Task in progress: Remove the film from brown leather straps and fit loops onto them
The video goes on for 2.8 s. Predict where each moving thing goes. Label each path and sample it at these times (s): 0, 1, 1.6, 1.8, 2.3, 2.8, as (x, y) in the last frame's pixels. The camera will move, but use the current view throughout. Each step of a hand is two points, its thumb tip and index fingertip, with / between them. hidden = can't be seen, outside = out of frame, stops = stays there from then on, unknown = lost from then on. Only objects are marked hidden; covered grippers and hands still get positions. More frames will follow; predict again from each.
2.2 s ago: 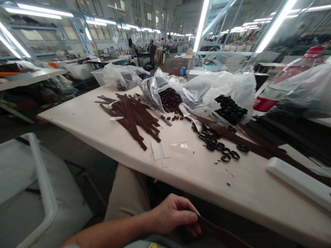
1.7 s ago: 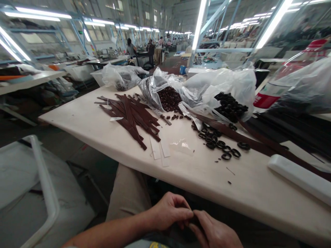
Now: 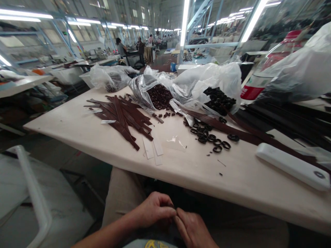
left hand: (175, 213)/(174, 214) (175, 214)/(177, 210) (174, 212)/(177, 211) (174, 211)/(177, 210) (175, 211)/(178, 211) (176, 210)/(178, 208)

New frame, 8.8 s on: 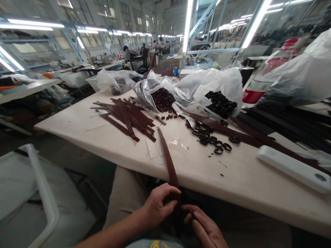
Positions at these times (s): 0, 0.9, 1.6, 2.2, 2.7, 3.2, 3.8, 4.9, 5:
long brown leather strap: (174, 180) (175, 185) (175, 186) (172, 183) (170, 182) (160, 176) (151, 176) (148, 202) (149, 202)
left hand: (175, 204)/(180, 197) (178, 188)/(180, 189) (181, 195)/(182, 193) (172, 181)/(173, 179) (169, 179)/(169, 177) (155, 164)/(154, 160) (159, 179)/(156, 179) (159, 197)/(162, 199) (158, 200)/(161, 200)
right hand: (192, 219)/(185, 221) (181, 226)/(177, 233) (182, 224)/(178, 232) (180, 224)/(177, 232) (180, 225)/(178, 233) (183, 221)/(183, 231) (205, 204)/(198, 204) (196, 202)/(189, 205) (196, 202)/(188, 205)

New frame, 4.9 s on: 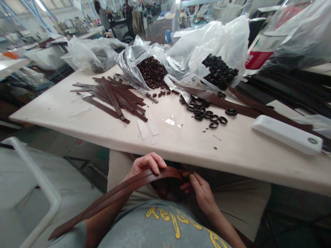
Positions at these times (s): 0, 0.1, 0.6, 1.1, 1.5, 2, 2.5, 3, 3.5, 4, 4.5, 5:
long brown leather strap: (142, 179) (144, 179) (142, 181) (155, 181) (132, 201) (130, 200) (165, 192) (172, 181) (171, 184) (170, 177) (180, 171) (175, 175)
left hand: (150, 175)/(155, 176) (150, 177)/(155, 177) (149, 179)/(155, 181) (156, 175)/(166, 179) (152, 216)/(172, 189) (147, 204)/(162, 190) (161, 204)/(167, 200) (169, 192)/(171, 189) (159, 193)/(165, 193) (157, 191)/(162, 190) (177, 180)/(182, 164) (177, 181)/(180, 167)
right hand: (190, 174)/(183, 176) (189, 173)/(183, 176) (185, 175)/(181, 177) (183, 178)/(179, 178) (183, 179)/(179, 176) (188, 174)/(185, 170) (183, 171)/(180, 168) (195, 166)/(190, 162) (202, 169)/(195, 167) (209, 170)/(202, 168) (189, 181)/(183, 180) (189, 169)/(189, 179)

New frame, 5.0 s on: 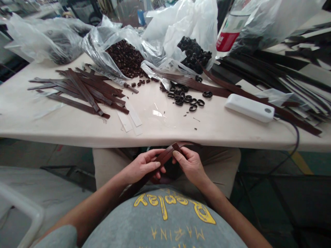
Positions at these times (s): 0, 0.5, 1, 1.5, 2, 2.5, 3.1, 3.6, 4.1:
long brown leather strap: (161, 159) (156, 165) (153, 168) (153, 175) (151, 169) (151, 166) (150, 165) (142, 162) (136, 162)
left hand: (163, 164)/(166, 152) (145, 181)/(147, 180) (145, 183)/(147, 180) (147, 182)/(151, 179) (132, 174)/(137, 170) (118, 172)/(126, 163) (115, 165)/(123, 158) (113, 164)/(124, 152) (121, 149)/(133, 151)
right hand: (173, 151)/(175, 160) (179, 146)/(179, 154) (174, 160)/(177, 170) (161, 160)/(165, 167) (169, 154)/(171, 160) (179, 154)/(181, 160) (179, 154)/(180, 159) (172, 155)/(171, 157) (162, 162)/(164, 168)

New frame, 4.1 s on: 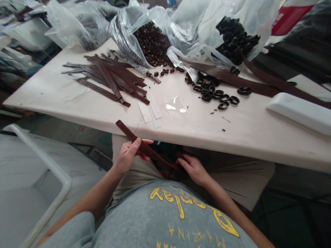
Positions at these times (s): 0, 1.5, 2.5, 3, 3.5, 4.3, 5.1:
long brown leather strap: (153, 154) (152, 158) (154, 154) (153, 156) (155, 143) (154, 143) (153, 145)
left hand: (141, 140)/(151, 144) (158, 158)/(160, 155) (163, 159)/(164, 152) (140, 140)/(141, 138) (166, 138)/(170, 135) (165, 153)/(166, 147) (162, 153)/(164, 149)
right hand: (178, 159)/(179, 166) (173, 160)/(174, 165) (178, 164)/(178, 168) (177, 167)/(181, 172) (179, 165)/(181, 169) stops

